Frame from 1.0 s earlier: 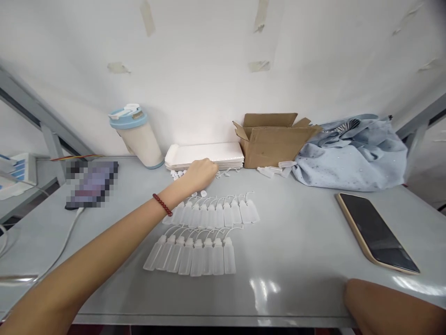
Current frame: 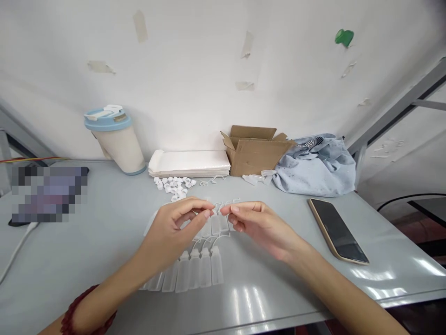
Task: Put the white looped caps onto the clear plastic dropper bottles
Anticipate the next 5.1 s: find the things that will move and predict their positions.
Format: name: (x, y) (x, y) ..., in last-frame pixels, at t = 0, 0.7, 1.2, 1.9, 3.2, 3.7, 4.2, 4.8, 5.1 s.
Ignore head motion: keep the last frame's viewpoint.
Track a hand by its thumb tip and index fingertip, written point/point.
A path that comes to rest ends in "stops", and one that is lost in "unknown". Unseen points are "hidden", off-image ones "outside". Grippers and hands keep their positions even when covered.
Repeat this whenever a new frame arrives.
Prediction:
clear plastic dropper bottle: hidden hidden hidden (251, 179) (230, 210) (228, 218) (224, 227) (226, 235) (228, 232)
translucent looped cap: (220, 210) (215, 227) (217, 208) (214, 226) (213, 210) (214, 214) (211, 224) (211, 232) (215, 226)
left hand: (209, 212)/(215, 214) (208, 225)/(207, 239) (209, 211)/(216, 212) (212, 227)/(212, 230) (211, 211)/(210, 212) (215, 218)/(215, 217) (215, 225)/(212, 232) (215, 226)/(207, 245) (214, 220)/(215, 243)
right hand: (232, 209)/(222, 215) (219, 230)/(207, 235) (236, 201)/(227, 196) (250, 187)/(244, 181) (231, 216)/(229, 208) (228, 224)/(221, 216) (226, 232)/(217, 226) (217, 247)/(210, 227) (221, 237)/(211, 228)

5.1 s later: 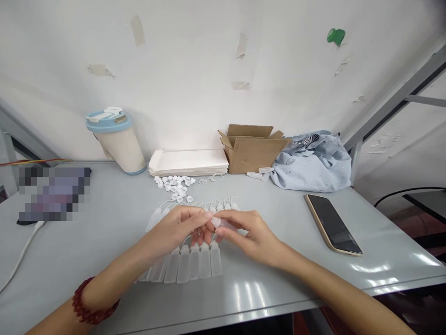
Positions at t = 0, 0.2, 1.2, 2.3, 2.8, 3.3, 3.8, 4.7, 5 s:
clear plastic dropper bottle: (226, 226) (229, 221) (230, 265) (228, 259) stops
clear plastic dropper bottle: hidden hidden hidden hidden hidden (254, 176) (240, 186) (224, 210) (223, 213)
translucent looped cap: (213, 220) (217, 200) (232, 239) (224, 233) stops
translucent looped cap: hidden hidden hidden hidden hidden (216, 175) (212, 183) (215, 207) (218, 210)
left hand: (212, 214)/(213, 236) (213, 220)/(214, 210) (231, 273)/(232, 256) (216, 229)/(215, 229) (199, 181)/(201, 183) (211, 179)/(216, 181) (212, 188)/(212, 190) (216, 210)/(216, 211) (218, 215)/(219, 210)
right hand: (218, 230)/(209, 222) (228, 209)/(216, 214) (233, 254)/(244, 263) (236, 235)/(242, 242) (257, 181)/(252, 175) (255, 184)/(248, 183) (240, 190)/(242, 192) (228, 214)/(234, 212) (227, 215)/(232, 211)

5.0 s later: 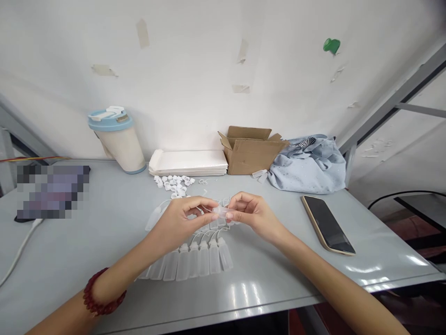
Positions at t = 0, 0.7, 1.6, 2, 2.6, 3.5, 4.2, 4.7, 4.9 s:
clear plastic dropper bottle: (222, 212) (223, 214) (228, 218) (231, 227) (236, 257) (234, 252) stops
clear plastic dropper bottle: hidden hidden hidden hidden hidden hidden (266, 183) (222, 211) (219, 216)
translucent looped cap: (217, 208) (217, 207) (226, 195) (228, 207) (234, 235) (231, 229) stops
translucent looped cap: hidden hidden hidden hidden hidden (205, 182) (208, 184) (209, 193) (212, 196)
left hand: (218, 214)/(219, 209) (218, 211)/(222, 210) (224, 227)/(230, 208) (226, 234)/(235, 216) (235, 265)/(237, 253) (222, 231)/(222, 226) (208, 188)/(208, 191) (208, 202)/(207, 204) (206, 207)/(210, 207)
right hand: (226, 214)/(231, 211) (223, 224)/(217, 204) (227, 215)/(225, 207) (225, 221)/(224, 217) (237, 254)/(241, 254) (255, 182)/(255, 186) (265, 186)/(261, 185) (227, 219)/(226, 210) (222, 224)/(218, 212)

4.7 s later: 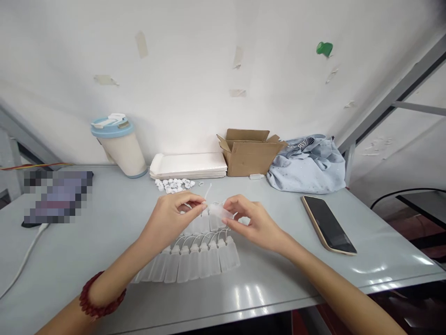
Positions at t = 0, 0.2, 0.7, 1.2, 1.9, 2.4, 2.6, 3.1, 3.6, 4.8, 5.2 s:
clear plastic dropper bottle: (221, 213) (218, 217) (222, 218) (225, 217) (240, 243) (244, 257) (245, 258) (243, 256) (242, 251) stops
clear plastic dropper bottle: (257, 177) (257, 177) (257, 177) (257, 177) (257, 177) (257, 177) (257, 177) (257, 177) (257, 177) (244, 190) (226, 211)
translucent looped cap: (208, 195) (210, 198) (220, 196) (227, 194) (239, 223) (243, 231) (242, 232) (240, 231) stops
translucent looped cap: hidden hidden hidden hidden (202, 183) (202, 183) (202, 183) (202, 183) (202, 183) (206, 200) (213, 205)
left hand: (207, 204)/(207, 206) (205, 209)/(209, 209) (210, 216)/(222, 207) (222, 227)/(229, 211) (239, 254)/(244, 234) (244, 269)/(247, 249) (244, 269)/(246, 251) (243, 264)/(242, 249) (206, 202)/(209, 200) (204, 201)/(207, 201) (210, 208)/(214, 208)
right hand: (226, 220)/(225, 212) (221, 226)/(218, 214) (222, 224)/(217, 205) (224, 218)/(221, 210) (236, 235)/(242, 245) (247, 248)/(264, 259) (245, 249)/(260, 258) (243, 248)/(256, 251) (255, 186)/(254, 189) (242, 190)/(244, 186) (225, 216)/(229, 210)

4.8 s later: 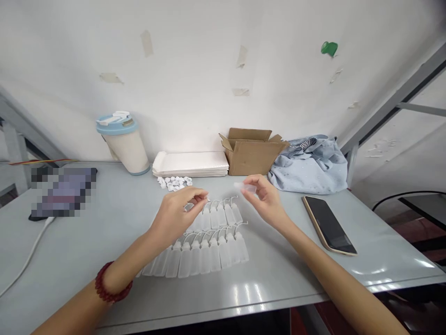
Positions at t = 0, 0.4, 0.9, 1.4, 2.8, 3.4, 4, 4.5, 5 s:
clear plastic dropper bottle: (246, 189) (227, 208) (230, 208) (227, 213) (236, 201) (231, 207) (224, 220) (225, 215) (227, 216)
translucent looped cap: (208, 197) (215, 203) (218, 203) (218, 208) (221, 189) (217, 192) (221, 199) (216, 198) (216, 205)
small white nozzle cap: hidden hidden hidden hidden (204, 197) (206, 197) (217, 212) (220, 210) (220, 213)
left hand: (206, 199)/(209, 199) (212, 206)/(216, 206) (216, 207)/(220, 210) (220, 212)/(216, 211) (205, 205)/(207, 208) (209, 196)/(211, 192) (217, 205)/(218, 196) (219, 206)/(218, 202) (221, 212)/(223, 215)
right hand: (244, 189)/(245, 185) (227, 213)/(230, 208) (227, 213)/(228, 205) (226, 218)/(223, 207) (232, 205)/(228, 196) (227, 211)/(221, 202) (219, 226)/(213, 218) (225, 219)/(216, 211) (231, 219)/(218, 211)

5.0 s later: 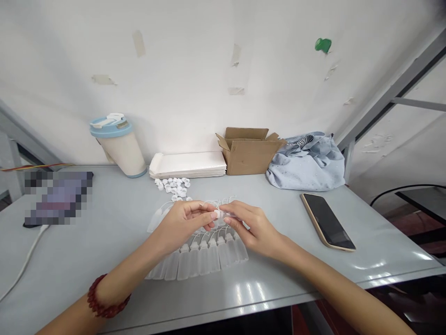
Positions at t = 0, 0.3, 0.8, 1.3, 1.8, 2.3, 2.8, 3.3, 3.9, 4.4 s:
clear plastic dropper bottle: (224, 217) (224, 221) (226, 217) (227, 220) (230, 210) (228, 211) (231, 212) (229, 213) (228, 215) (227, 209)
translucent looped cap: (213, 206) (210, 211) (210, 214) (217, 215) (218, 205) (215, 209) (211, 215) (209, 215) hidden hidden
left hand: (219, 213)/(221, 216) (218, 213)/(217, 230) (220, 220)/(223, 221) (222, 224)/(223, 229) (220, 214)/(217, 220) (215, 217)/(220, 219) (219, 216)/(216, 233) (220, 218)/(220, 231) (219, 215)/(210, 236) (214, 214)/(214, 218)
right hand: (228, 219)/(216, 212) (229, 222)/(214, 218) (226, 216)/(219, 210) (225, 219)/(218, 212) (226, 214)/(221, 209) (229, 209)/(226, 218) (231, 210)/(225, 214) (232, 208)/(226, 217) (230, 215)/(224, 213) (229, 208)/(227, 212)

